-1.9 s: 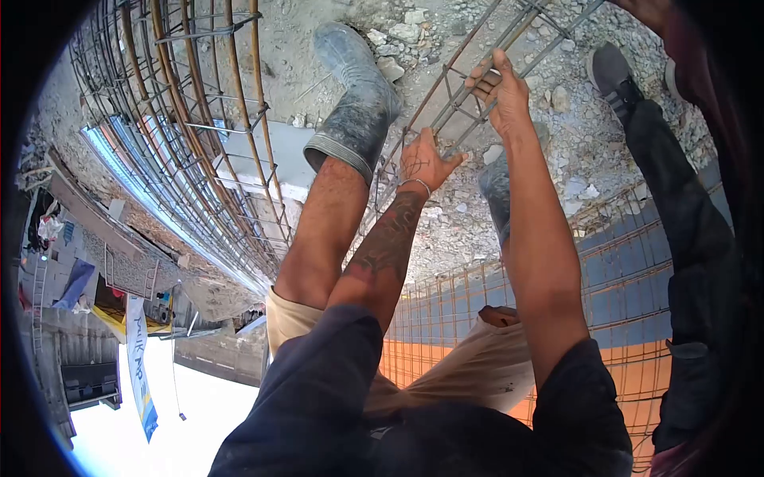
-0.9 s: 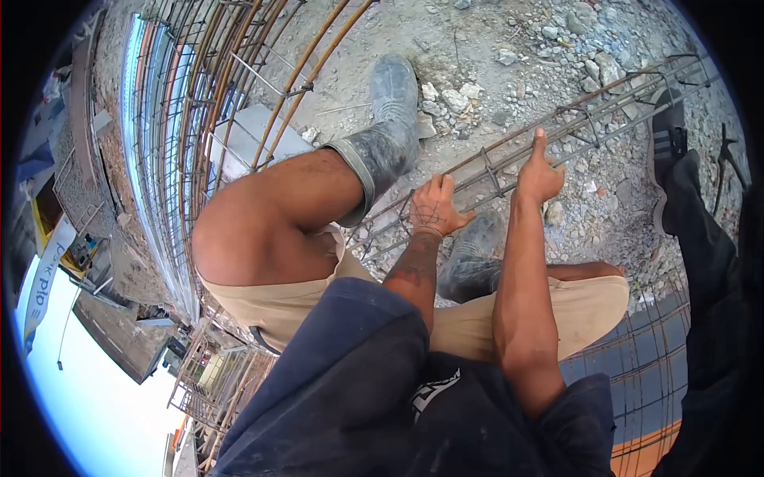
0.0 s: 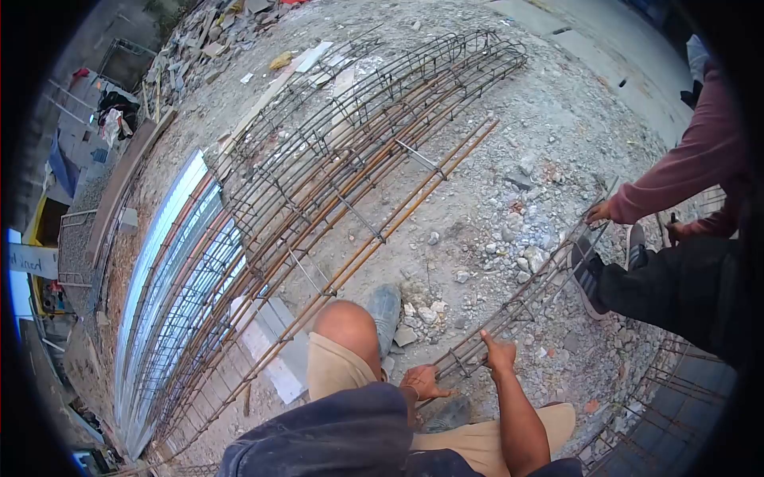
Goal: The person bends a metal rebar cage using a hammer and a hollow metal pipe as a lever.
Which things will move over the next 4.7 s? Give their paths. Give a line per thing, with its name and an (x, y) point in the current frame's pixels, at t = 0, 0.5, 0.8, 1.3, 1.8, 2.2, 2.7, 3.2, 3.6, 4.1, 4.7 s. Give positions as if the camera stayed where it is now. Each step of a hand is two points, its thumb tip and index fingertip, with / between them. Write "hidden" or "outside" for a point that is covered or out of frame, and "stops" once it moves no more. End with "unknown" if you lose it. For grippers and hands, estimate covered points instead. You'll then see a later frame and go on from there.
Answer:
right hand: (482, 333)/(491, 344) (483, 334)/(490, 349) (481, 332)/(491, 350) (483, 330)/(489, 346) (483, 327)/(491, 341) (492, 321)/(499, 333) stops

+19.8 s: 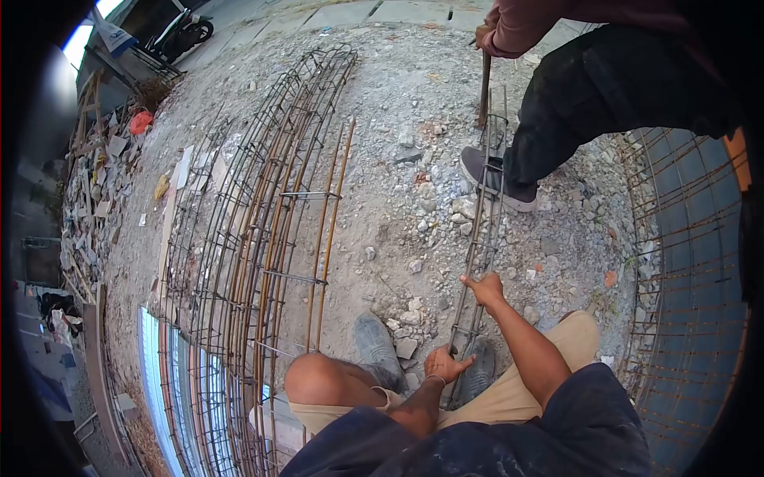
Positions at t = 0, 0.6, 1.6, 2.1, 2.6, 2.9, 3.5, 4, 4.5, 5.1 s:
right hand: (460, 280)/(480, 284) (462, 278)/(480, 283) (461, 278)/(480, 282) (462, 277)/(481, 281) (460, 279)/(480, 283) (461, 279)/(480, 282) (459, 278)/(477, 282) (459, 293)/(480, 296) (457, 304)/(476, 301) (455, 304)/(475, 304)

